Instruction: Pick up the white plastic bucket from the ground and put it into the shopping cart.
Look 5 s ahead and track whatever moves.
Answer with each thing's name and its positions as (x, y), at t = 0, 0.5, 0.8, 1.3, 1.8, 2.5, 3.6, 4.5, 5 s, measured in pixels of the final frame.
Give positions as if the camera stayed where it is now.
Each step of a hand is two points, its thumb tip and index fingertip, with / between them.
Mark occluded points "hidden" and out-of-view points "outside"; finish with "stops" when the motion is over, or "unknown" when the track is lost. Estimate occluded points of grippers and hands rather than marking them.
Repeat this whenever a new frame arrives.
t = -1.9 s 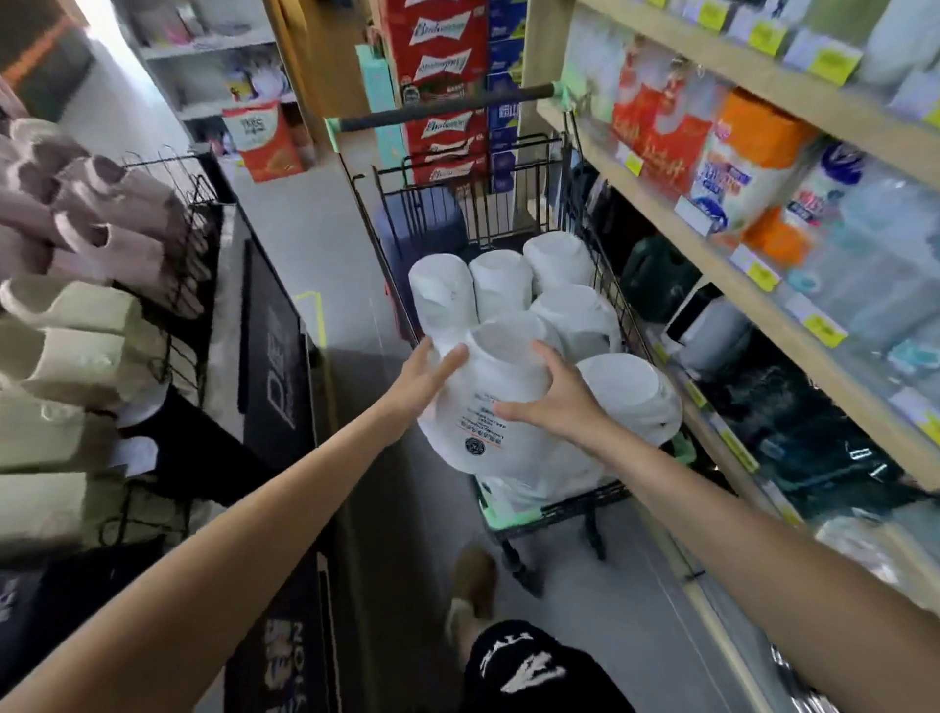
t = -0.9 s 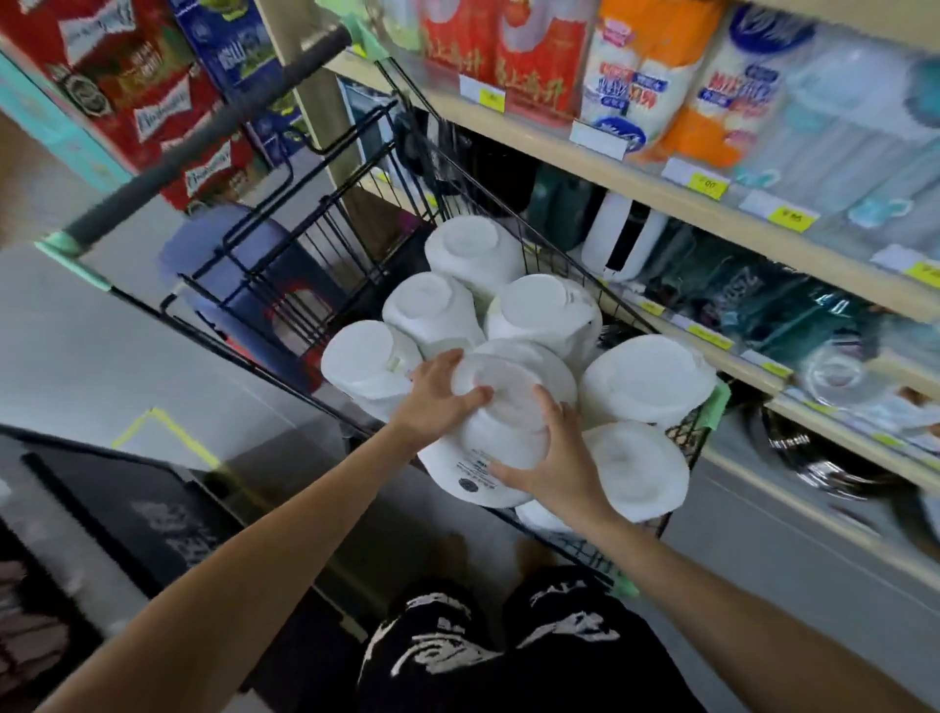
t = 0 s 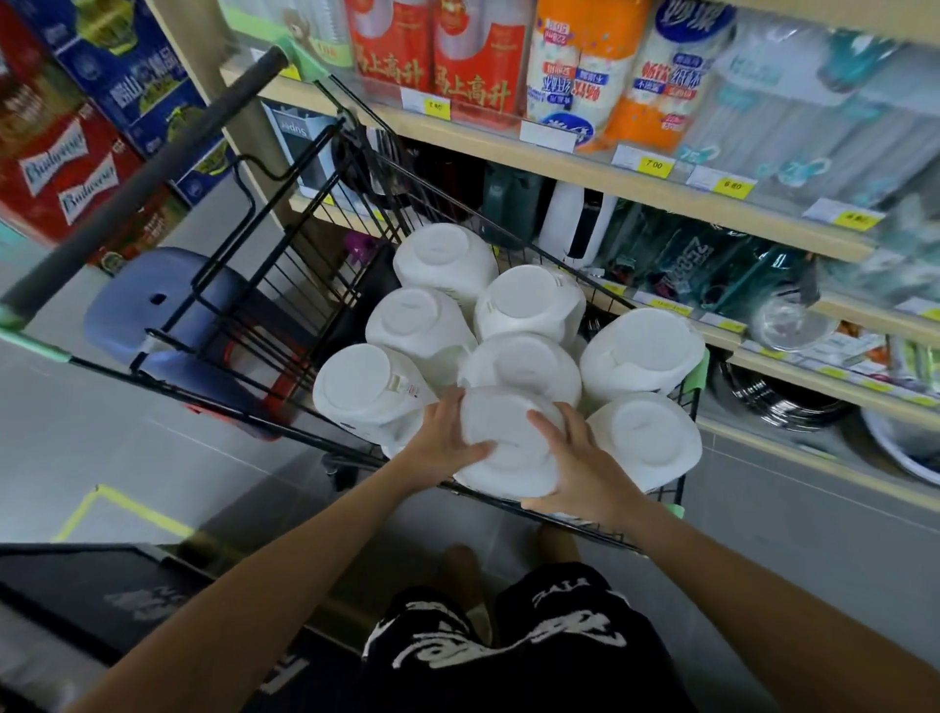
white plastic detergent bucket: (508, 441) (510, 451) (513, 454) (536, 463) hidden hidden hidden hidden hidden
left hand: (495, 444)/(465, 391) (505, 456)/(467, 405) (496, 456)/(480, 414) (670, 362)/(655, 323) outside outside outside outside outside
right hand: (523, 502)/(530, 406) (535, 496)/(525, 422) (535, 480)/(529, 426) (709, 403)/(715, 379) outside outside outside outside outside

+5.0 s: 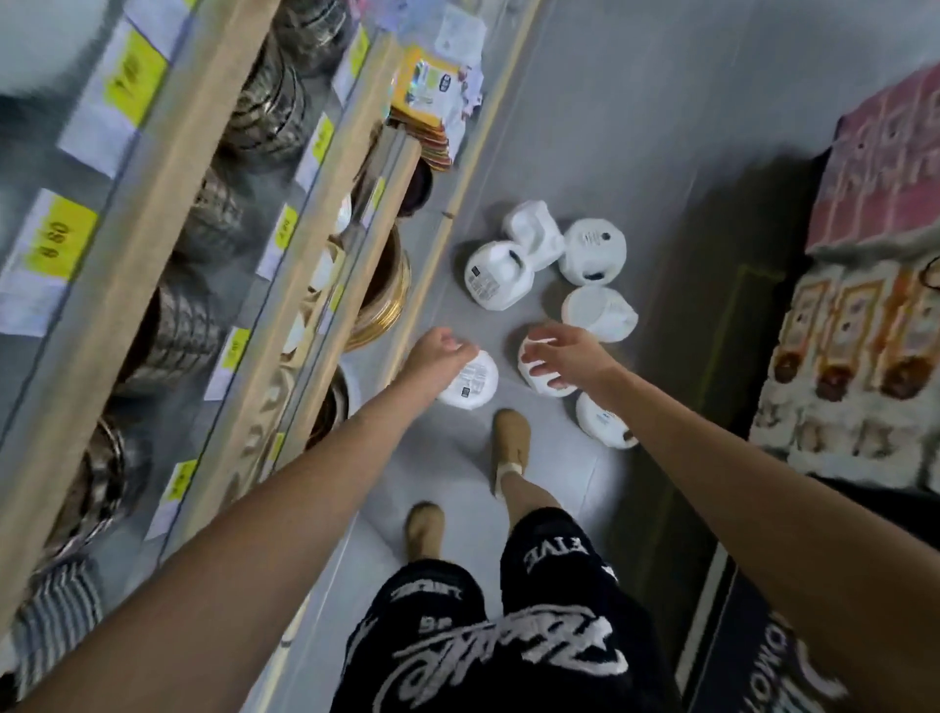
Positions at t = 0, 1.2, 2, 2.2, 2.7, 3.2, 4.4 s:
white plastic detergent bucket: (468, 378) (463, 374) (468, 362) (446, 375) (296, 619) outside outside
left hand: (476, 343)/(455, 334) (460, 370)/(428, 358) (462, 354)/(415, 350) (435, 366)/(380, 367) (285, 598)/(231, 613) outside outside
right hand: (527, 346)/(528, 339) (468, 373)/(486, 360) (473, 357)/(486, 335) (457, 368)/(457, 343) (287, 627)/(295, 563) outside outside

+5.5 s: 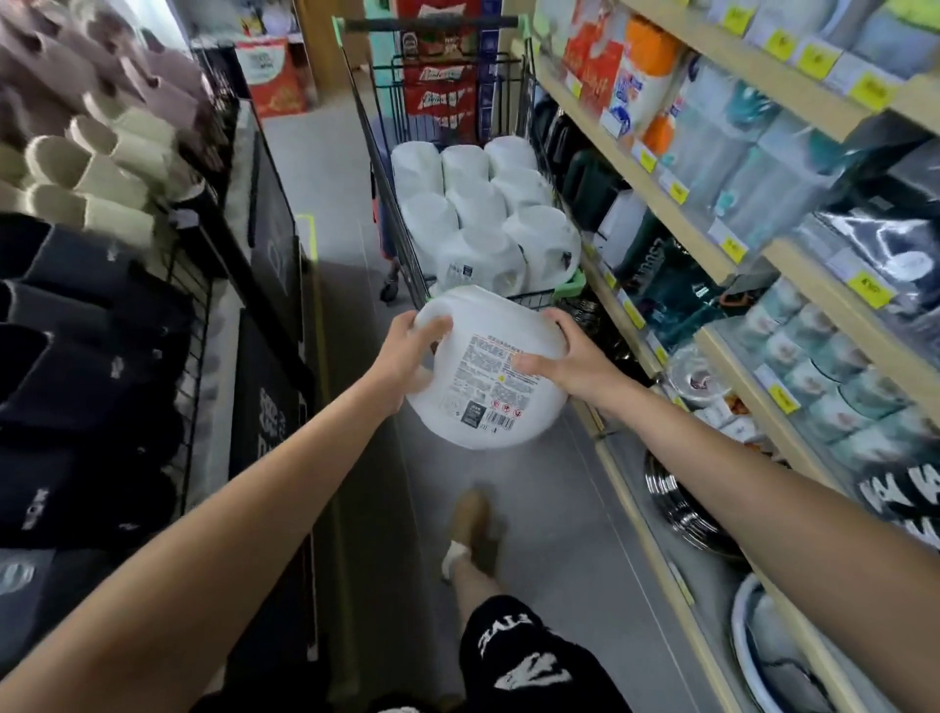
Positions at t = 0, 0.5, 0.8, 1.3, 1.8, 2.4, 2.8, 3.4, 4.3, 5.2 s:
white plastic detergent bucket: (488, 369) (458, 173) (465, 109) (483, 47) (492, 47) (493, 29) (496, 5) hidden hidden hidden
left hand: (453, 319)/(443, 320) (429, 136)/(416, 155) (449, 80)/(442, 105) (495, 68)/(489, 77) (506, 69)/(497, 75) (513, 61)/(503, 45) outside outside unknown
right hand: (512, 363)/(528, 317) (472, 179)/(494, 155) (477, 130)/(504, 109) (490, 100)/(524, 76) (498, 99)/(530, 71) (512, 83)/(539, 61) (616, 6)/outside outside unknown

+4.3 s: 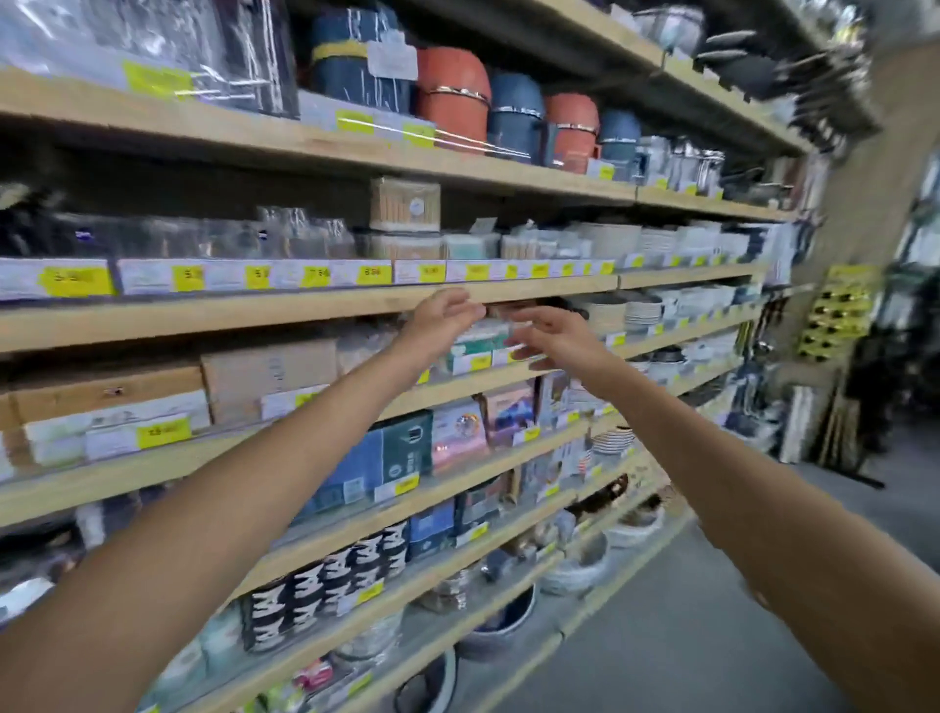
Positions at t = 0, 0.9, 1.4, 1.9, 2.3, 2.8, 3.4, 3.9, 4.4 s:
white plastic detergent bucket: hidden (848, 646) (848, 646) (848, 646) (848, 646) (848, 646) (849, 645) (850, 675) (849, 615)
left hand: (482, 304)/(471, 295) (725, 352)/(715, 351) (777, 358)/(766, 357) (804, 382)/(796, 384) (825, 427)/(825, 426) (855, 497)/(836, 501) (858, 610)/(838, 606) (848, 635)/(826, 627) (850, 578)/(829, 572)
right hand: (513, 331)/(510, 321) (746, 358)/(740, 357) (800, 364)/(795, 364) (819, 388)/(815, 390) (838, 434)/(834, 438) (876, 509)/(875, 515) (863, 619)/(873, 629) (862, 646)/(882, 659) (861, 587)/(875, 595)

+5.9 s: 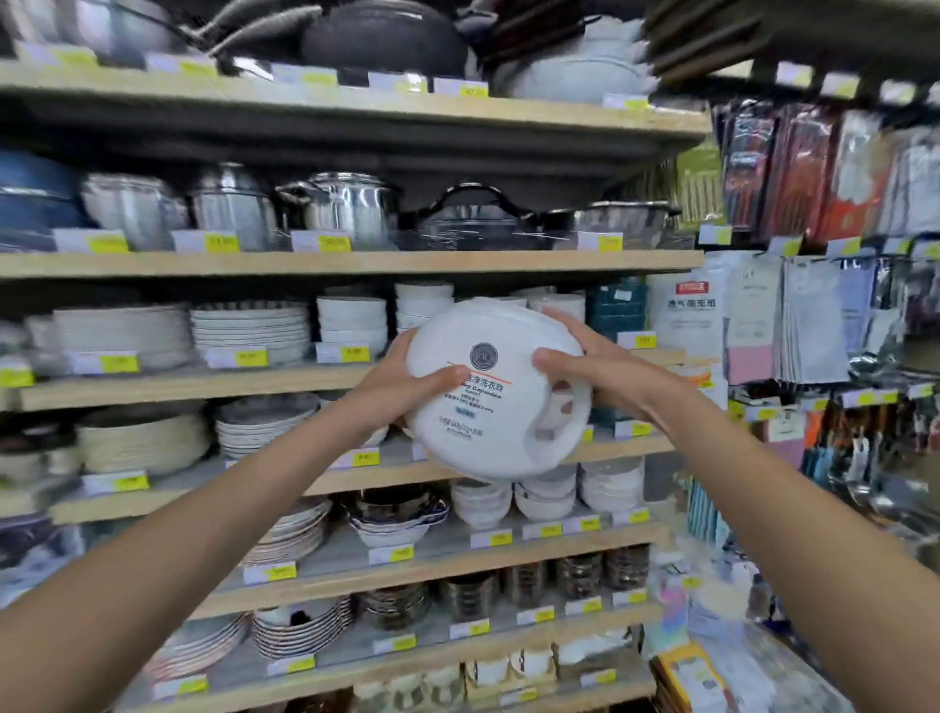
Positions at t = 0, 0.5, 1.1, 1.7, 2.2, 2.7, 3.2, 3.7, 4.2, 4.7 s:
white plastic detergent bucket: (496, 390) (93, 432) outside outside outside outside hidden hidden hidden hidden
left hand: (469, 369)/(439, 331) (93, 403)/(88, 377) outside outside outside unknown
right hand: (526, 358)/(533, 314) (159, 373)/(194, 351) outside outside outside outside unknown

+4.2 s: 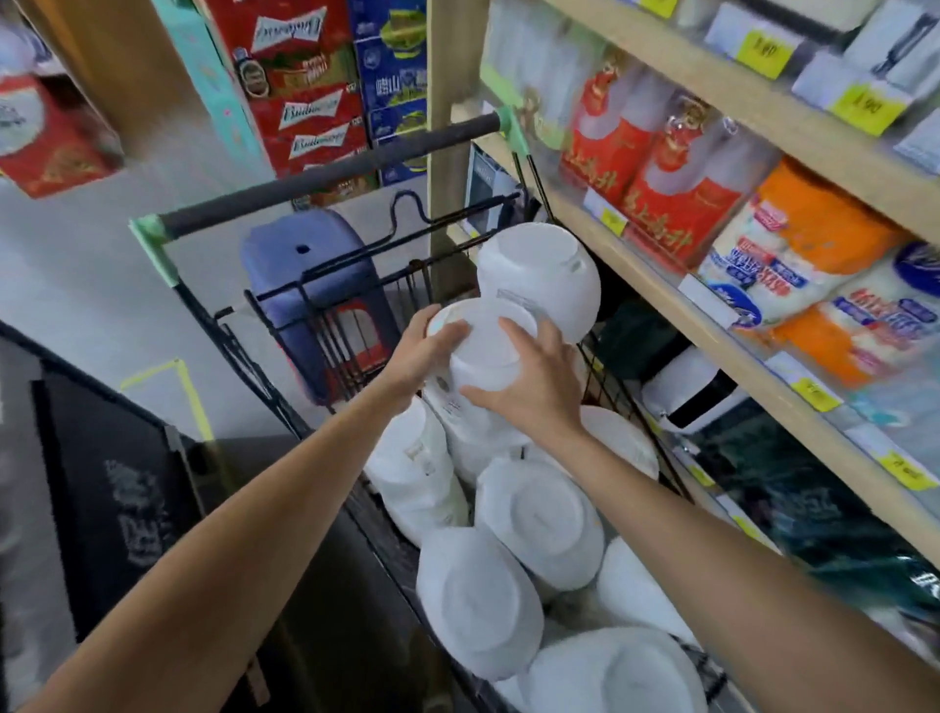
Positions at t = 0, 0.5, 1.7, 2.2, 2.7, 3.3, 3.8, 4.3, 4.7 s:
white plastic detergent bucket: (482, 360) (453, 321) outside hidden hidden hidden hidden hidden hidden
left hand: (463, 324)/(443, 311) (445, 289)/(423, 278) outside unknown
right hand: (465, 386)/(506, 317) (444, 337)/(483, 276) outside unknown

